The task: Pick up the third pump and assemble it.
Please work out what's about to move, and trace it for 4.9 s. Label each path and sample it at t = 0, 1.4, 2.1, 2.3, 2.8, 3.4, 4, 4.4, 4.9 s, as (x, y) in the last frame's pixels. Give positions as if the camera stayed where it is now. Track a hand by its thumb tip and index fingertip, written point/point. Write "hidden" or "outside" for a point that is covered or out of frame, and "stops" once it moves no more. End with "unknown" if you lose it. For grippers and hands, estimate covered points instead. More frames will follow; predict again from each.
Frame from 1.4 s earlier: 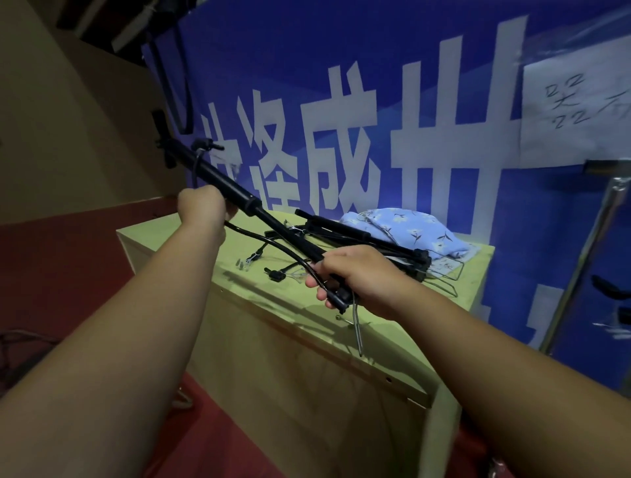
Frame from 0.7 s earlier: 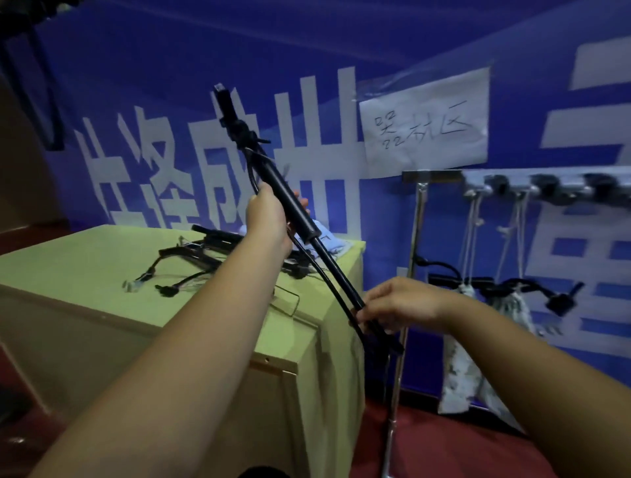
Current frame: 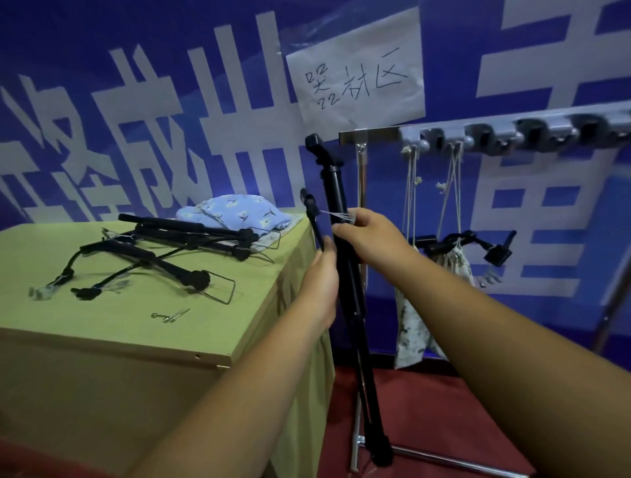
black hand pump with hose: (351, 291) (386, 296) (377, 297) (371, 297) (368, 309) (368, 338) (372, 347) (374, 357) (380, 376)
left hand: (329, 233)/(347, 241) (326, 252)/(337, 273) (326, 246)/(337, 268) (325, 246)/(337, 268) (324, 244)/(340, 263) (324, 247)/(336, 247) (330, 241)/(344, 250) (341, 251)/(349, 257) (350, 319)/(351, 298)
right hand: (334, 226)/(334, 229) (375, 226)/(382, 226) (373, 226)/(368, 230) (368, 236)/(367, 240) (356, 258)/(357, 259) (352, 301)/(351, 296) (341, 331)/(343, 313) (346, 344)/(351, 338) (355, 372)/(355, 363)

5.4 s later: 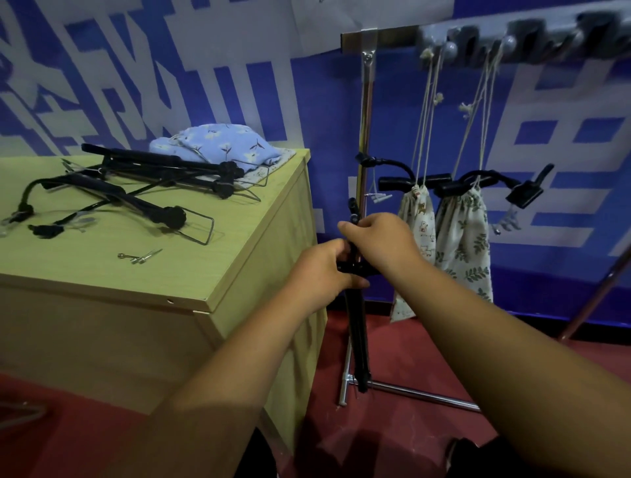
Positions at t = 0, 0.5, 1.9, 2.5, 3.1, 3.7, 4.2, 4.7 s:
black hand pump with hose: (357, 320) (328, 299) (259, 343) (342, 336) (373, 354) (364, 346) (358, 349) (370, 342)
small metal inflation needle: (127, 257) (127, 257) hidden (298, 236) (344, 275) (335, 284) (334, 285) hidden
left hand: (365, 286)/(357, 262) (311, 241)/(316, 240) (144, 202)/(158, 202) (291, 212)/(295, 216) (337, 263)/(340, 260) (332, 274)/(338, 267) (334, 274)/(343, 289) (340, 309)/(354, 306)
right hand: (342, 223)/(353, 244) (316, 185)/(324, 209) (226, 197)/(223, 218) (332, 214)/(324, 238) (374, 263)/(366, 277) (362, 266)/(355, 279) (360, 271)/(355, 280) (367, 264)/(362, 270)

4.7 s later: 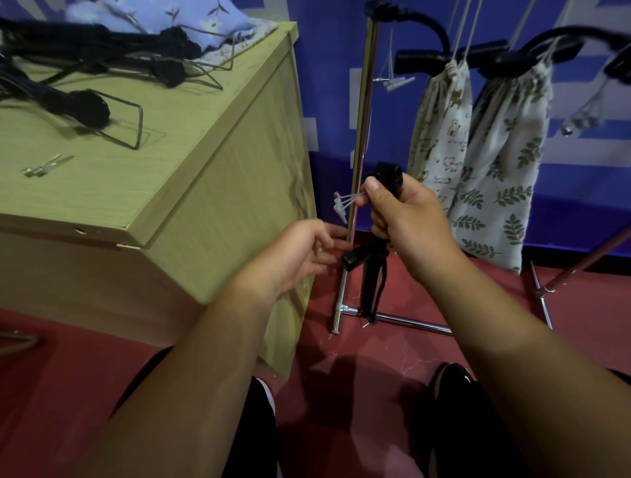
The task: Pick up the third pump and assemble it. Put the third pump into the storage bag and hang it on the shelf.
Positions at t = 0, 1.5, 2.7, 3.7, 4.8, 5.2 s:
black hand pump with hose: (371, 281) (332, 58) outside outside (361, 159) (353, 224)
blue floral drawstring bag: (173, 18) (173, 18) (159, 13) outside (325, 168) (330, 259)
left hand: (334, 241)/(352, 237) (295, 222)/(308, 241) (220, 11)/(222, 8) outside (325, 284)/(308, 184) (304, 268)/(319, 253)
right hand: (373, 182)/(366, 190) (297, 101)/(310, 79) outside outside (333, 190)/(338, 174) (334, 252)/(344, 237)

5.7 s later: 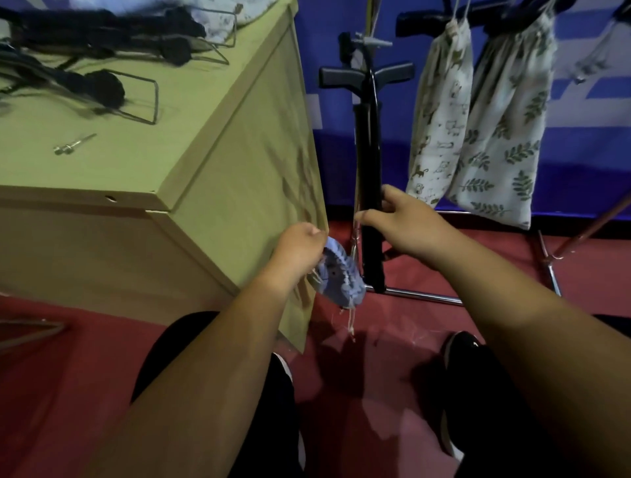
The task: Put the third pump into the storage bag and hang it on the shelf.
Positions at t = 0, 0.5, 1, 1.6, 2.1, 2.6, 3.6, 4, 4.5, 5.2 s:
black hand pump with hose: (369, 187) (367, 185) (373, 173) (373, 171) (383, 166) (368, 185) (340, 234) (342, 250) (361, 257) (357, 276)
blue floral drawstring bag: (338, 276) (345, 271) (339, 290) (350, 288) (338, 287) (347, 268) (342, 265) (347, 275) (353, 285) (359, 296)
left hand: (324, 235)/(324, 250) (339, 240)/(343, 243) (328, 246)/(334, 248) (342, 228)/(344, 234) (339, 227)/(347, 233) (333, 206)/(343, 209) (316, 209)/(327, 213) (325, 226)/(319, 239) (325, 248)/(316, 254) (326, 224)/(328, 236)
right hand: (357, 215)/(359, 207) (353, 210)/(355, 200) (353, 204)/(354, 194) (359, 209)/(353, 196) (368, 219)/(354, 200) (358, 232)/(344, 199) (359, 250)/(366, 260) (385, 249)/(388, 257) (431, 228)/(425, 226) (379, 207)/(386, 223)

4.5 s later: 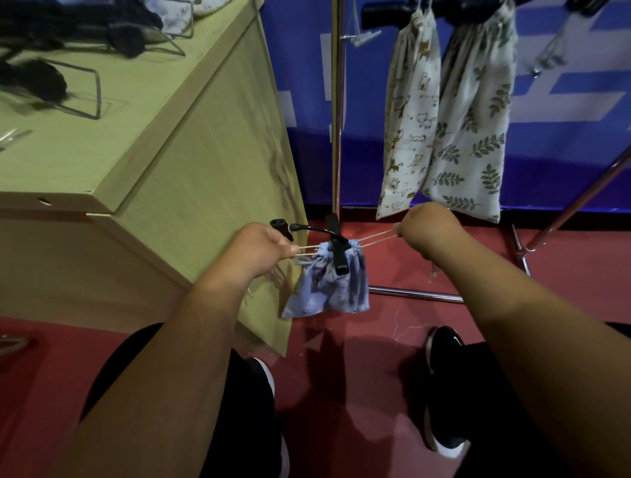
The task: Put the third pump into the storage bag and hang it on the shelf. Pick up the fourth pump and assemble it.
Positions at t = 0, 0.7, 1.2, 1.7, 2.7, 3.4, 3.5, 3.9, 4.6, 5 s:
black hand pump with hose: (337, 256) (331, 276) (334, 289) (363, 275) outside (528, 41) (526, 43) (545, 55) (550, 41) (550, 41)
black hand pump with hose: (10, 75) (10, 75) (10, 75) (10, 75) (10, 75) (10, 75) (10, 75) (10, 75) (10, 75) outside
blue floral drawstring bag: (330, 286) (334, 297) (320, 323) (355, 320) outside (608, 85) (595, 87) (605, 116) (566, 69) (566, 69)
left hand: (298, 248)/(290, 255) (298, 223)/(299, 236) (340, 205)/(343, 212) (364, 195)/(386, 176) outside outside outside outside outside outside
right hand: (405, 225)/(400, 223) (351, 205)/(358, 221) (338, 187)/(334, 211) (372, 154)/(379, 179) outside outside outside outside outside outside/(25, 82)

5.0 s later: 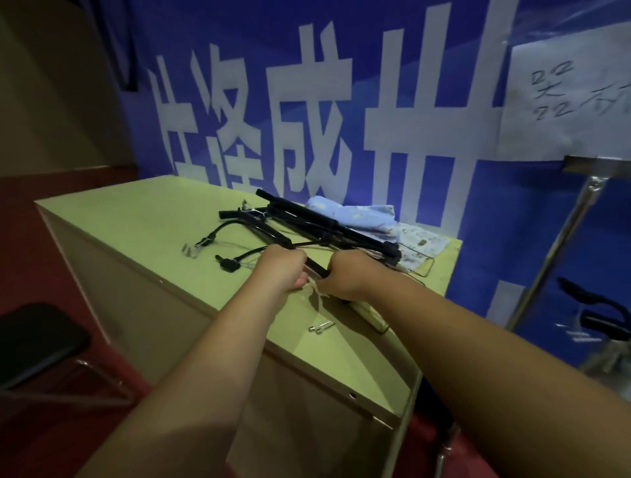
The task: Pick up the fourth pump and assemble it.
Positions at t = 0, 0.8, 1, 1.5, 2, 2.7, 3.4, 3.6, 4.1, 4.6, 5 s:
black hand pump with hose: (286, 246) (287, 182) (323, 173) (589, 254) outside outside outside outside outside outside outside
left hand: (301, 260)/(301, 264) (269, 163)/(258, 164) (291, 131)/(290, 140) (462, 169)/(457, 151) (590, 308)/(595, 274) (543, 370)/(571, 391) (536, 400)/(552, 398) (522, 397)/(535, 394) (496, 379)/(498, 374) (507, 382)/(507, 377) (528, 446)/(528, 424)
right hand: (316, 284)/(333, 286) (338, 273)/(350, 244) (356, 317)/(375, 257) (544, 470)/(508, 398) outside (602, 348)/(604, 339) (538, 459)/(533, 431) (525, 477)/(519, 457) (492, 460)/(484, 444) (496, 469)/outside outside

